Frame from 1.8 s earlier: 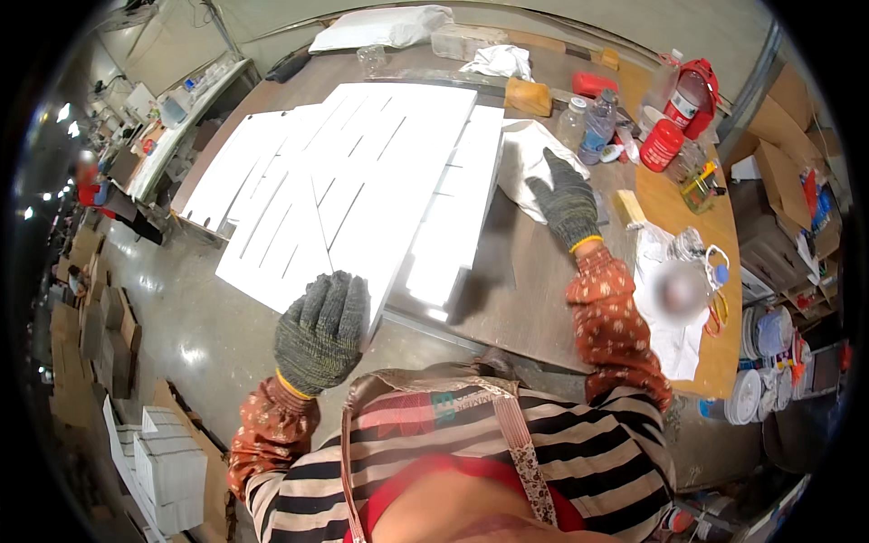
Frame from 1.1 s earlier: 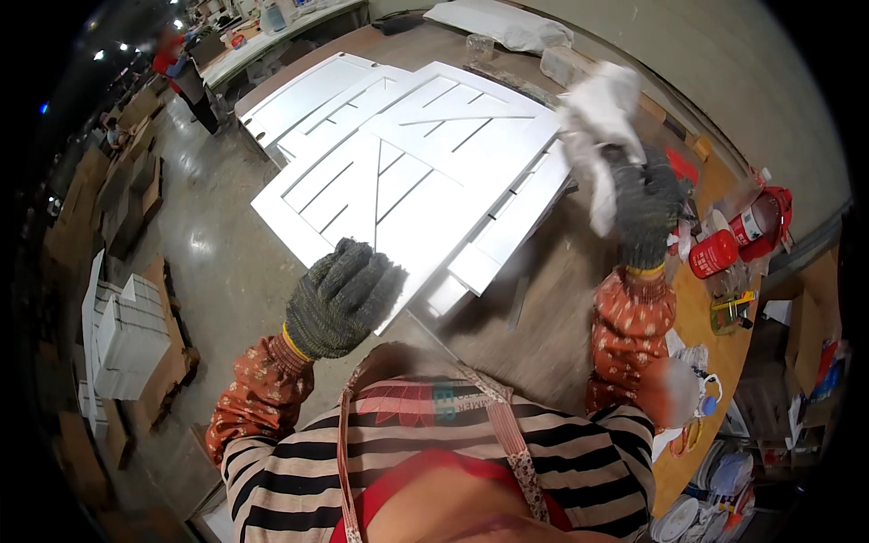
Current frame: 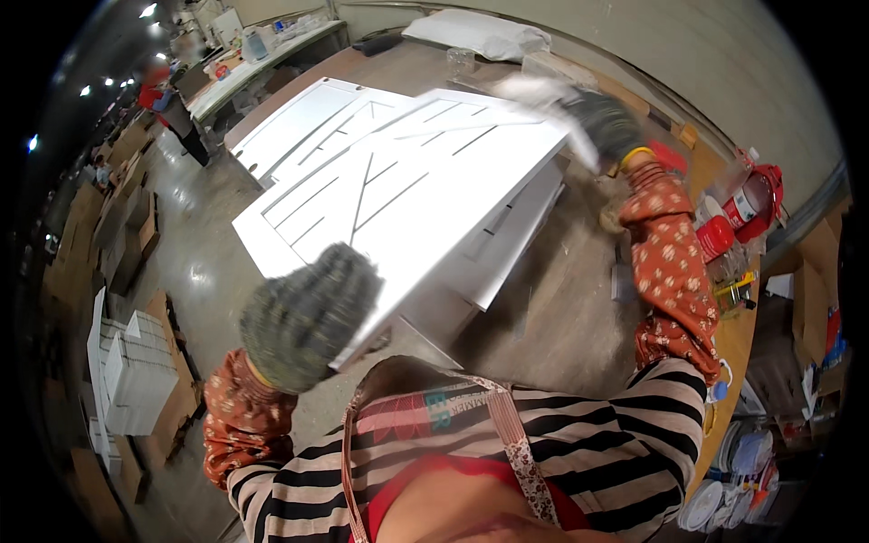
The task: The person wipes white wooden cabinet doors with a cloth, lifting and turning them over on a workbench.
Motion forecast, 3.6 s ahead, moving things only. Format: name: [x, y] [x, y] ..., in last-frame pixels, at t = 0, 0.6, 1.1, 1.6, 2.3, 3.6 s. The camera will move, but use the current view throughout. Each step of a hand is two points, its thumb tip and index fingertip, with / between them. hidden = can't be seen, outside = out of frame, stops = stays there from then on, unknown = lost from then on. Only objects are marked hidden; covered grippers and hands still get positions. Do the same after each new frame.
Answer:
white grooved cabinet door: [401, 197] [388, 235] [393, 226] [418, 210] [382, 205] [417, 231]
white wiping cloth: [550, 106] [331, 67] [439, 157] [570, 243] [571, 316] [571, 316]
thin metal scraper blade: [522, 317] [522, 317] [522, 317] hidden hidden [496, 319]
left hand: [362, 315]/[363, 274] [250, 253]/[259, 246] [258, 248]/[271, 242] [274, 251]/[281, 249] [290, 255]/[285, 227] [396, 302]/[410, 258]
right hand: [558, 126]/[551, 110] [384, 117]/[381, 95] [447, 184]/[438, 160] [596, 246]/[608, 224] [495, 390]/[498, 368] [471, 364]/[488, 330]

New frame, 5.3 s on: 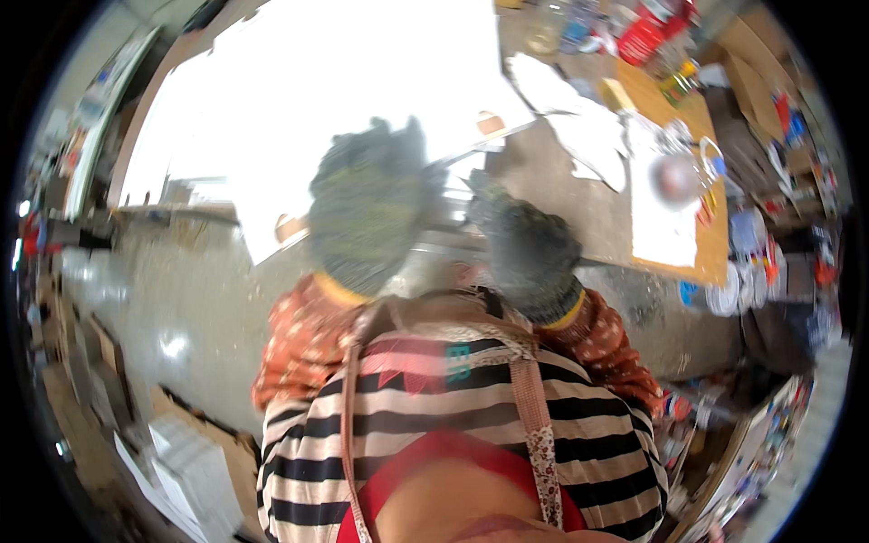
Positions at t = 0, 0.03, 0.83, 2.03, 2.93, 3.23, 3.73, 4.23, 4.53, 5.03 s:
white grooved cabinet door: [367, 95] [364, 104] [393, 103] [391, 88] [300, 66] [294, 40] [337, 65] [383, 90] stops
thin metal scraper blade: [468, 183] [466, 190] [420, 199] hidden [603, 151] [580, 143] [581, 149] [452, 190] stops
left hand: [429, 164]/[410, 128] [443, 159]/[420, 126] [362, 206]/[355, 170] [359, 204]/[349, 173] [229, 212]/[251, 152] [358, 98]/[341, 54] [336, 113]/[341, 100] [346, 155]/[347, 127] [336, 153]/[340, 135] [349, 152]/[349, 136]
right hand: [483, 226]/[497, 185] [487, 224]/[497, 188] [445, 289]/[455, 219] [432, 282]/[431, 246] [603, 184]/[609, 149] [588, 181]/[598, 148] [585, 174]/[582, 141] [478, 241]/[469, 204] [469, 249]/[462, 186] [479, 240]/[470, 194]

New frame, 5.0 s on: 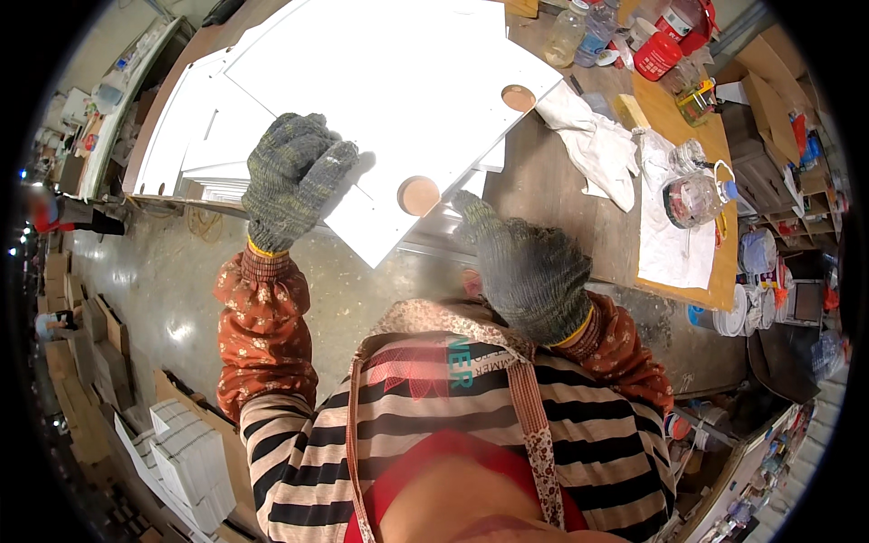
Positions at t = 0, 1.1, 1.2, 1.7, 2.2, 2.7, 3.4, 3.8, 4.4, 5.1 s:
thin metal scraper blade: [454, 205] [477, 181] [470, 195] [459, 201] [458, 210] [454, 204] [455, 200] [452, 199] [457, 202] [455, 207]
right hand: [480, 257]/[475, 211] [494, 239]/[493, 206] [485, 242]/[484, 201] [489, 238]/[469, 193] [486, 257]/[482, 227] [481, 254]/[477, 218] [489, 240]/[475, 195] [476, 249]/[479, 201] [482, 261]/[476, 222] [467, 272]/[461, 230]

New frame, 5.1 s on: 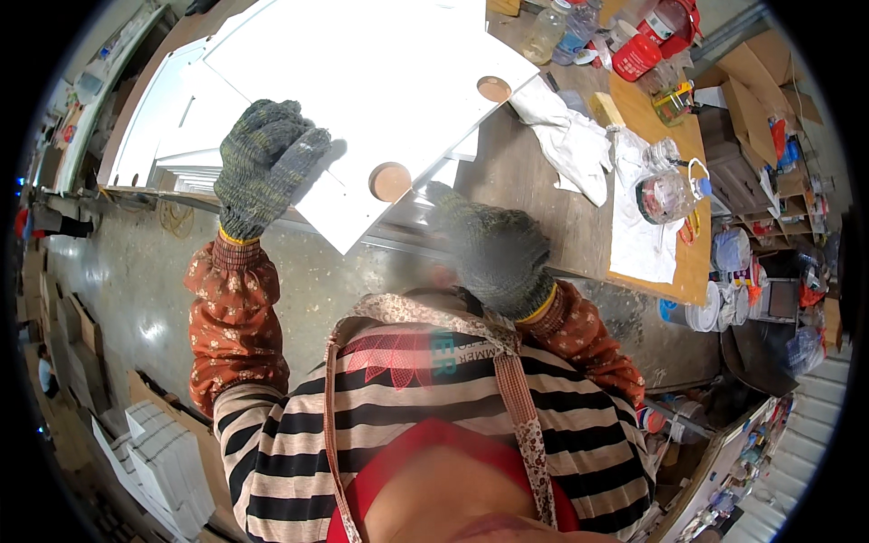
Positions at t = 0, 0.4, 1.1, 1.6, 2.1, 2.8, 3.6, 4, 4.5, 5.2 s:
white grooved cabinet door: [367, 86] [367, 86] [359, 82] [374, 74] [374, 74] [374, 75] [375, 73] [374, 72] [374, 72] [344, 83]
thin metal scraper blade: [426, 198] [406, 195] [530, 185] [510, 127] [485, 125] [489, 126] [483, 131] [480, 144] [481, 137] [525, 159]
left hand: [317, 155]/[323, 130] [318, 155]/[322, 134] [296, 150]/[294, 126] [380, 191]/[375, 120] [369, 196]/[372, 124] [368, 198]/[371, 128] [369, 195]/[374, 126] [366, 198]/[370, 127] [364, 198]/[369, 126] [255, 248]/[265, 224]
right hand: [437, 263]/[431, 221] [423, 224]/[418, 188] [520, 202]/[520, 185] [521, 183]/[520, 153] [512, 174]/[497, 133] [513, 168]/[507, 133] [507, 176]/[498, 131] [501, 189]/[489, 141] [497, 175]/[490, 142] [528, 157]/[542, 130]

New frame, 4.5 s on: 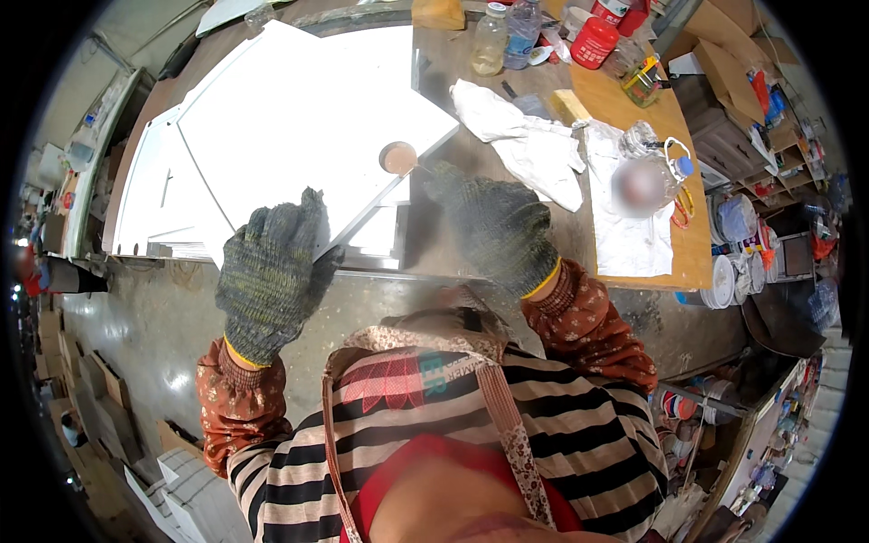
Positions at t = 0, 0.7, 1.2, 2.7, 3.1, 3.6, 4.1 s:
white grooved cabinet door: [306, 136] [287, 142] [186, 138] [229, 148] [216, 183] [209, 226] [166, 269]
thin metal scraper blade: [425, 171] [485, 178] hidden [495, 200] hidden hidden hidden
left hand: [324, 254]/[310, 190] [241, 309]/[247, 287] [115, 320]/[109, 277] [224, 248]/[222, 214] [124, 267]/[100, 246] [193, 287]/[172, 269] [215, 292]/[189, 273]
right hand: [448, 207]/[432, 176] [487, 176]/[497, 144] [380, 238]/[361, 186] [509, 163]/[508, 140] [490, 162]/[485, 141] [334, 228]/[309, 209] [363, 315]/[352, 274]

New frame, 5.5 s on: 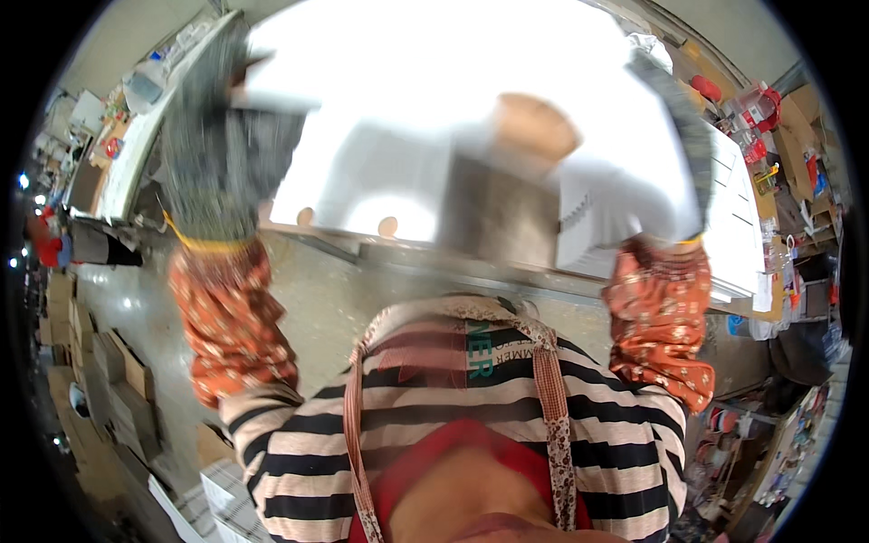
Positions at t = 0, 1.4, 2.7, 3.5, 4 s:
white grooved cabinet door: [441, 75] [543, 170] stops
white grooved cabinet door: [726, 204] [742, 211] [685, 228] [662, 251] [658, 263]
left hand: [237, 29]/[290, 31] [689, 252]/[701, 209] [657, 293]/[632, 268] [603, 264]/[585, 243] [605, 270]/[586, 244]
right hand: [645, 93]/[620, 68] [685, 356]/[689, 340] [723, 170]/[713, 167] [753, 160]/[751, 145] [746, 160]/[743, 145]

